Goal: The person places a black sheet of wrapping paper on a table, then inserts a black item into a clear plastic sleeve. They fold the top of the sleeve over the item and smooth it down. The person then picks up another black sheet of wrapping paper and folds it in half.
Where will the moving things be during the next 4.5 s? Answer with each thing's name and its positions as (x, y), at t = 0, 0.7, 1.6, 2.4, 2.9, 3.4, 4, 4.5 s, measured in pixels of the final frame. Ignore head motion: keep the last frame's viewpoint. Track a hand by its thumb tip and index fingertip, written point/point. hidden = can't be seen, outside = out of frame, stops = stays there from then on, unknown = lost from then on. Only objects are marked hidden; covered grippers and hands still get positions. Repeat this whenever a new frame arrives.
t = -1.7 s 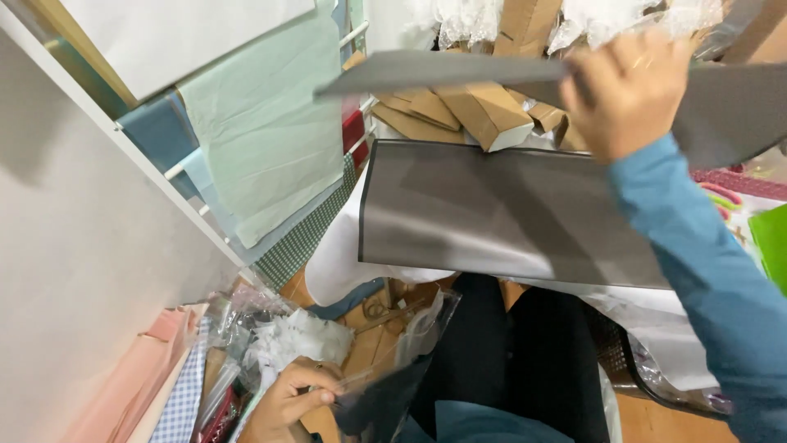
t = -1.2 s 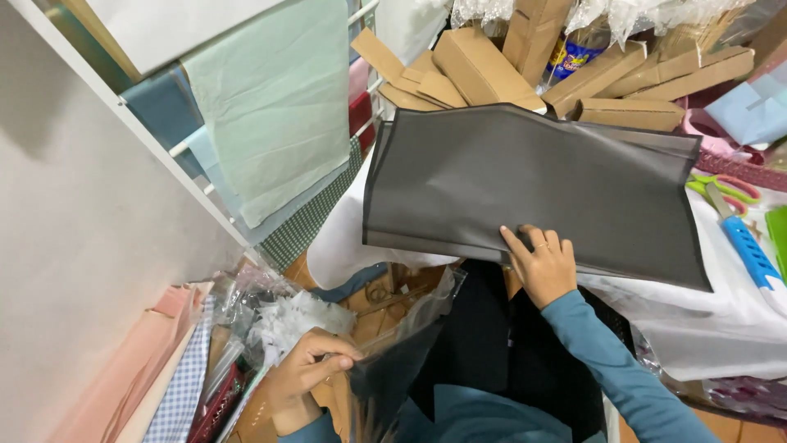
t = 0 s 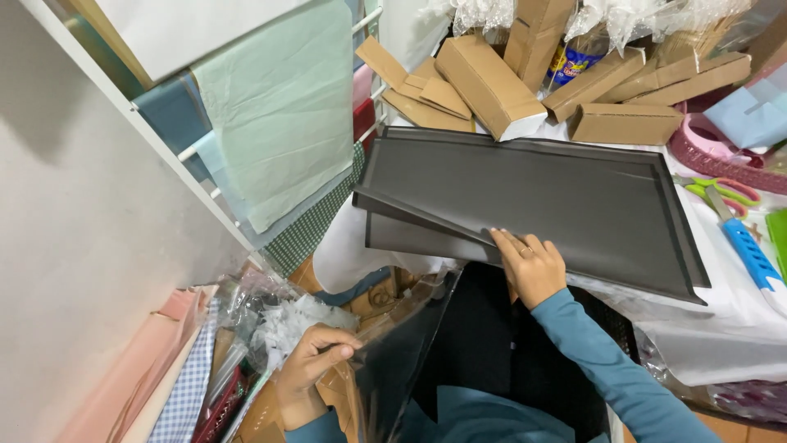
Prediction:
clear plastic sleeve of black sheets: (393, 359) (392, 361) (408, 370) (417, 298) (388, 270) (498, 327) (533, 333) (534, 333)
left hand: (352, 346)/(362, 345) (351, 346)/(363, 346) (375, 334)/(385, 332) (347, 284)/(329, 296) (308, 298)/(294, 306) (448, 322)/(450, 320) (552, 372)/(545, 373) (549, 368)/(543, 370)
right hand: (512, 243)/(495, 229) (520, 244)/(489, 223) (472, 311)/(470, 293) (516, 245)/(525, 236) (506, 261)/(518, 257) (584, 309)/(582, 302) (562, 389)/(562, 372) (566, 387)/(559, 374)

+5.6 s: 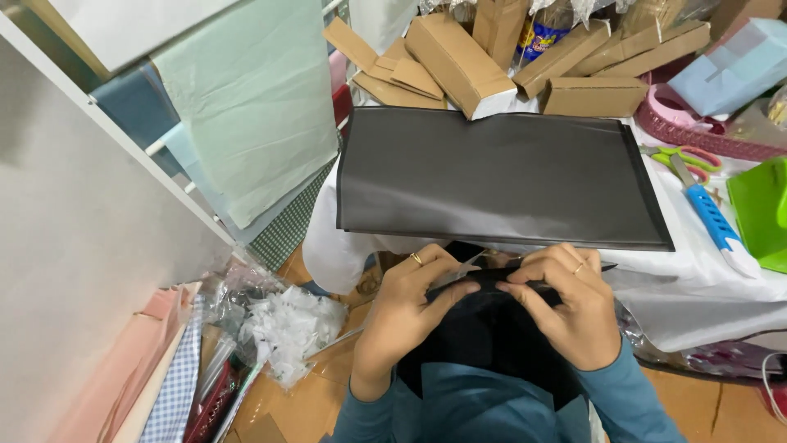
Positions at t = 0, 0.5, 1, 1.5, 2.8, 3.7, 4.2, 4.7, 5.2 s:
clear plastic sleeve of black sheets: (486, 281) (483, 276) (480, 276) (483, 279) (478, 267) (466, 270) (465, 272) (458, 277) (460, 279)
left hand: (475, 284)/(473, 277) (473, 280)/(466, 278) (460, 277)/(454, 276) (452, 266)/(447, 268) (475, 272)/(476, 256) (481, 278)/(476, 272) (481, 285)/(476, 271) (481, 289)/(473, 276) (477, 290)/(463, 281)
right hand: (503, 284)/(515, 289) (499, 276)/(506, 281) (504, 281)/(511, 268) (522, 282)/(532, 286) (488, 278)/(491, 282) (482, 297)/(496, 305) (485, 293)/(493, 304) (484, 295)/(495, 311) (490, 293)/(513, 312)

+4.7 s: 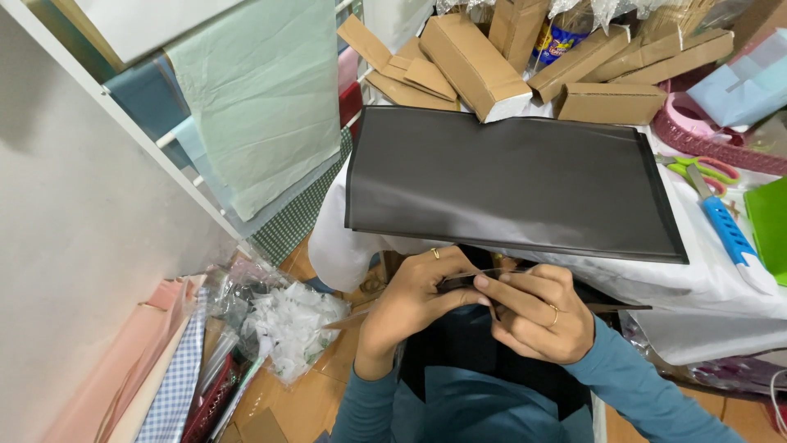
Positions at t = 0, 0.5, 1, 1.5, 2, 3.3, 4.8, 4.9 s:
clear plastic sleeve of black sheets: (467, 283) (470, 285) (473, 280) (463, 291) (461, 297) (470, 270) (457, 299) (459, 305)
left hand: (491, 297)/(483, 283) (487, 297)/(472, 287) (457, 301)/(455, 263) (439, 291)/(444, 287) (443, 298)/(447, 294) (444, 308)/(434, 317) (432, 300)/(435, 309) (437, 304)/(439, 313)
right hand: (493, 302)/(503, 319) (499, 300)/(522, 320) (503, 281)/(515, 284) (488, 293)/(507, 299) (494, 296)/(506, 302) (512, 263)/(529, 273) (487, 288)/(462, 289) (478, 293)/(466, 282)

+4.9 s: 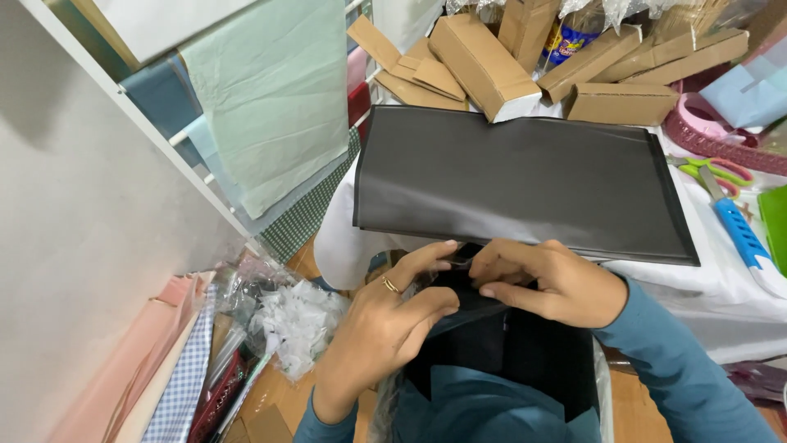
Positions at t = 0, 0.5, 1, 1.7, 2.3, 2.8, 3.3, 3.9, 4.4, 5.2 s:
clear plastic sleeve of black sheets: (467, 302) (464, 314) (468, 322) (476, 316) (475, 316) (474, 309) (474, 317) (476, 326) (473, 330) (469, 276)
left hand: (446, 299)/(448, 309) (436, 305)/(441, 317) (453, 303)/(453, 309) (455, 300)/(453, 308) (451, 294)/(453, 301) (444, 297)/(471, 278) (439, 295)/(481, 285) (462, 294)/(463, 307) (469, 280)/(473, 288) (489, 314)/(456, 203)
right hand: (486, 290)/(474, 279) (484, 298)/(481, 297) (493, 322)/(479, 306) (494, 315)/(488, 302) (492, 315)/(484, 311) (503, 311)/(487, 302) (520, 321)/(494, 311) (513, 328)/(502, 331) (510, 338)/(507, 345) (528, 278)/(525, 282)

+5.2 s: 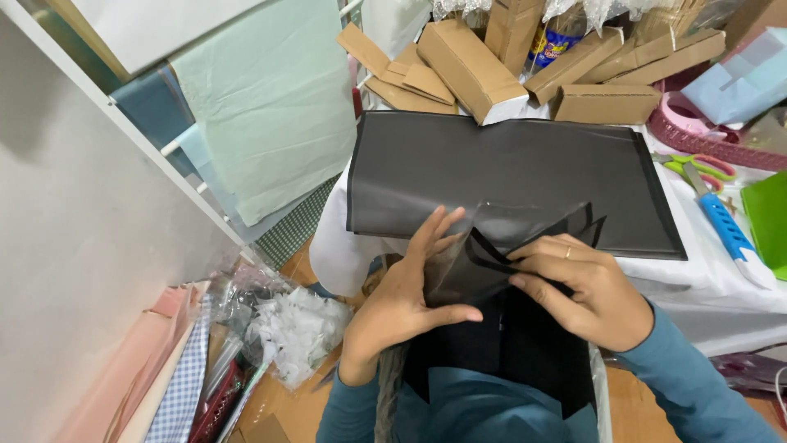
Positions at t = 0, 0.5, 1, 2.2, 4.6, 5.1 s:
clear plastic sleeve of black sheets: (457, 277) (482, 276) (417, 310) (451, 313) (414, 300) (427, 260)
black wrapping paper sheet: (504, 252) (539, 229) (642, 244) (592, 263) hidden (476, 185)
left hand: (478, 314)/(443, 205) (478, 291)/(481, 245) (503, 302)/(504, 298) (469, 314)/(470, 304) (366, 330)/(381, 340) (404, 221)/(406, 218)
right hand: (516, 277)/(513, 281) (613, 234)/(611, 226) (657, 256)/(642, 194) (691, 200)/(691, 213) unknown

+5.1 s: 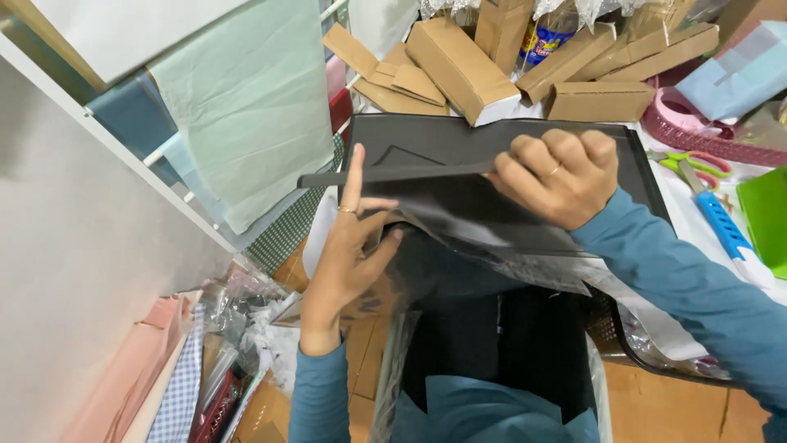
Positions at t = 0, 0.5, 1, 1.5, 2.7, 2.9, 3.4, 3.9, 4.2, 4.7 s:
clear plastic sleeve of black sheets: (424, 271) (431, 258) (418, 259) (405, 275) (435, 284) (434, 280) (437, 273) (444, 283) (442, 276) (562, 241)
black wrapping paper sheet: (473, 191) (477, 198) (485, 201) (491, 215) (506, 213) (503, 207) (492, 189) (497, 187) (502, 180) (502, 180)
left hand: (399, 230)/(401, 226) (404, 232)/(416, 230) (376, 233)/(390, 233) (365, 261)/(378, 264) (394, 278)/(405, 279) (402, 275)/(411, 274) (390, 276)/(400, 277) (382, 289)/(394, 281) (369, 270)/(371, 256) (421, 124)/(421, 82)
right hand: (484, 165)/(512, 160) (529, 182)/(535, 182) (643, 150)/(673, 178) (680, 264)/(645, 244) (607, 272)/(581, 248) (599, 262)/(576, 240) (583, 237)/(559, 214) (562, 264)/(559, 209) (570, 255)/(572, 191) outside

